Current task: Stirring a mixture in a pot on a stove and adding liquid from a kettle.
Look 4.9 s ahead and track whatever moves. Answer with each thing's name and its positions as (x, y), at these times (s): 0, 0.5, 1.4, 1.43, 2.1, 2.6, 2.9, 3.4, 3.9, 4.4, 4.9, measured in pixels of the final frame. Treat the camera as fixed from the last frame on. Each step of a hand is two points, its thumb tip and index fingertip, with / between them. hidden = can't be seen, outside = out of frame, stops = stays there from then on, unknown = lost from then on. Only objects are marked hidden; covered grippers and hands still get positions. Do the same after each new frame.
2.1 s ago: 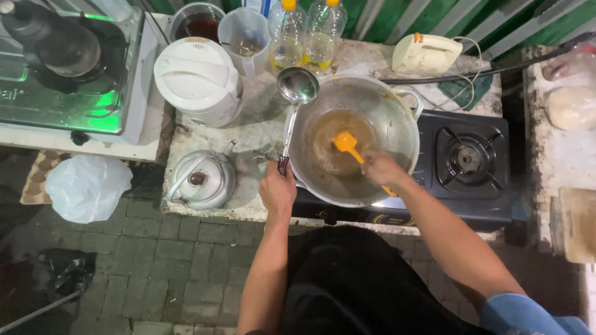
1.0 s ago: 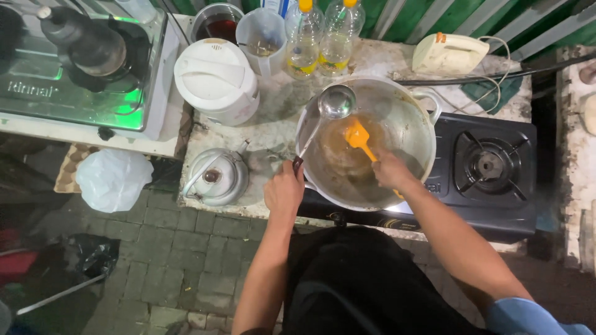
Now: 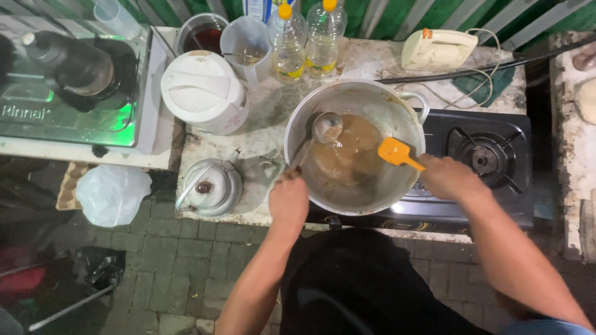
metal ladle with dark handle: (312, 145) (311, 153) (320, 160) (320, 160) (325, 162) (323, 162) (323, 160) (326, 163) (328, 162) (324, 162) (324, 166)
orange spatula: (413, 163) (402, 94) (404, 101) (403, 97) (428, 99) (431, 129) (407, 87) (421, 120) (399, 189) (346, 207) (363, 201)
left hand: (298, 184)/(290, 180) (282, 170)/(274, 182) (277, 182)/(281, 184) (281, 176)/(282, 189) (276, 192)/(281, 182) (277, 189)/(277, 186) (276, 187)/(277, 186) (279, 186)/(276, 180) (286, 186)/(285, 193) (291, 183)/(297, 195) (307, 178)/(287, 186)
right hand: (428, 173)/(421, 163) (453, 103)/(415, 93) (429, 101)/(416, 99) (433, 96)/(414, 93) (456, 104)/(441, 96) (459, 127)/(445, 122) (453, 90)/(420, 84) (465, 125)/(428, 117) (423, 213)/(406, 199) (362, 225)/(353, 215) (387, 222)/(373, 210)

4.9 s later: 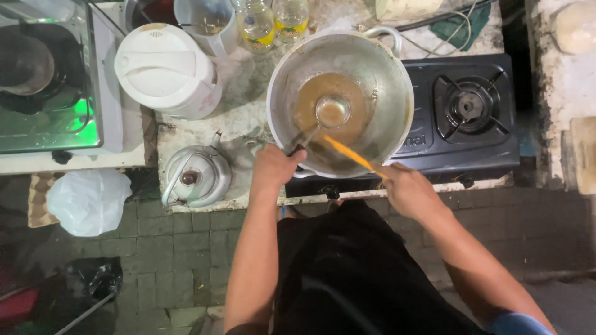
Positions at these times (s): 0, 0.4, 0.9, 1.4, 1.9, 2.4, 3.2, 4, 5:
metal ladle with dark handle: (314, 131) (310, 124) (310, 121) (308, 117) (308, 118) (310, 120) (324, 117) (317, 122) (328, 117)
orange spatula: (360, 161) (343, 160) (363, 171) (384, 148) (394, 101) (391, 97) (355, 120) (363, 111) (363, 103)
left hand: (299, 146)/(278, 159) (300, 148)/(284, 153) (300, 147)/(285, 152) (299, 149)/(284, 156) (300, 154)/(285, 160) (303, 159)/(289, 163) (316, 159)/(305, 155) (305, 170)/(299, 162) (329, 168)/(315, 158)
right hand: (387, 178)/(372, 169) (371, 181)/(352, 170) (395, 185)/(375, 177) (422, 159)/(400, 157) (414, 111)/(409, 115) (418, 110)/(394, 104) (369, 132)/(358, 130) (377, 125)/(370, 117) (376, 119)/(370, 110)

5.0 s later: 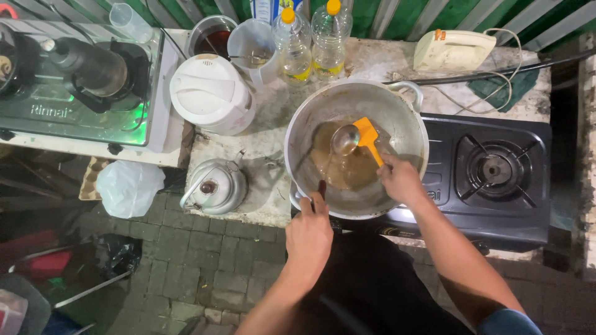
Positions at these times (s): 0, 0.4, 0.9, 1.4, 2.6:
metal ladle with dark handle: (332, 160) (324, 156) (323, 155) (328, 156) (355, 165)
orange spatula: (374, 151) (375, 155) (382, 160) (375, 163) (389, 173)
left hand: (325, 207)/(314, 195) (316, 200)/(306, 189) (310, 197)/(303, 187) (318, 198)/(311, 189) (335, 208)/(325, 192)
right hand: (383, 169)/(381, 158) (386, 178)/(379, 168) (395, 183)/(387, 173) (387, 182)/(381, 173) (406, 196)/(393, 180)

